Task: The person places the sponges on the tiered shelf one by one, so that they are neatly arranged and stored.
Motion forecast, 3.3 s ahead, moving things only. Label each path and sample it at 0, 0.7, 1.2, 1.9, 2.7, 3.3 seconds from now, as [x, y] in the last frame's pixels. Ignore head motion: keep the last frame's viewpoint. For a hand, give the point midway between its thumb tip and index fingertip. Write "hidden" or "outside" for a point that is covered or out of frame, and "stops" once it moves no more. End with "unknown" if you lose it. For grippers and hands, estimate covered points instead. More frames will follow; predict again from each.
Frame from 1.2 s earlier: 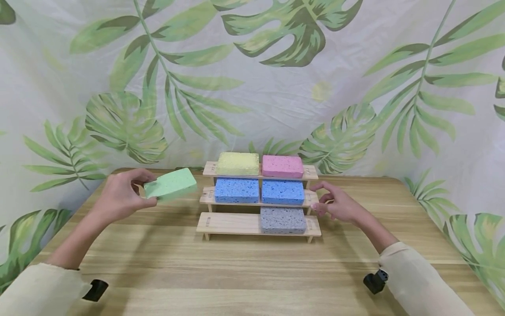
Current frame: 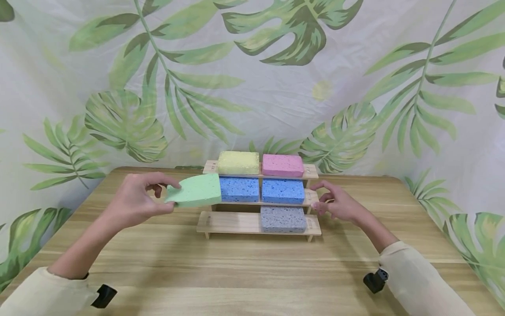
light green sponge: [194, 190] [217, 207] [232, 224] [234, 223] [235, 221] [236, 219]
left hand: [170, 197] [192, 213] [208, 225] [212, 228] [212, 224] [213, 220]

